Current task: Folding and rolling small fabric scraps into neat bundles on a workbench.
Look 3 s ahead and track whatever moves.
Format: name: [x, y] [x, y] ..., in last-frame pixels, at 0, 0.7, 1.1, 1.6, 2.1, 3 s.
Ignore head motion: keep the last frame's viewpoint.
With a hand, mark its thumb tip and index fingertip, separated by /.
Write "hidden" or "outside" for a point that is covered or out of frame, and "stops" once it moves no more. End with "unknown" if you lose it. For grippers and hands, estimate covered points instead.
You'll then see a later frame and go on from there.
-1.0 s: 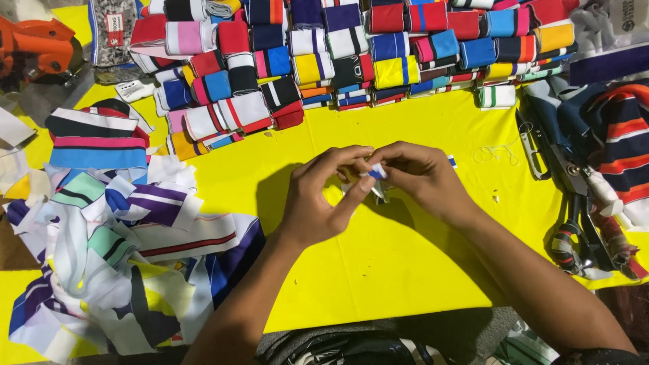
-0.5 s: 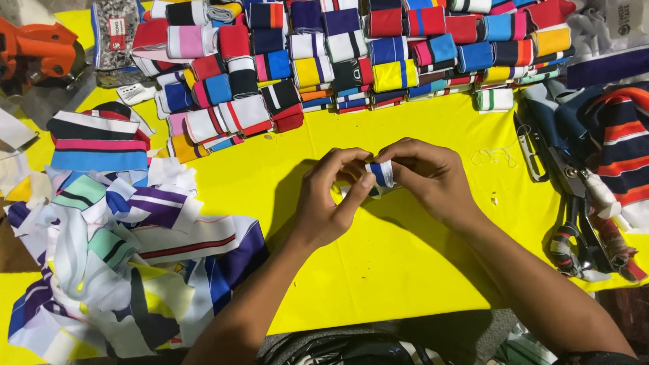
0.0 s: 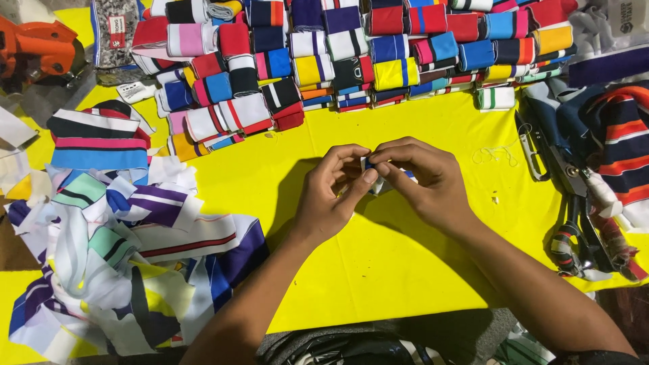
white fabric strip with blue stripe: [376, 174] [374, 171] [381, 174] [426, 147] [374, 174] [368, 175]
left hand: [371, 176]/[369, 155] [378, 181]/[378, 174] [379, 184]/[379, 181] [374, 211]/[367, 217] [379, 185]/[373, 147] [365, 177]/[370, 160]
right hand: [381, 170]/[372, 161] [383, 169]/[385, 151] [395, 161]/[392, 138] [520, 78]/[541, 64] [397, 161]/[400, 136] [379, 181]/[379, 172]

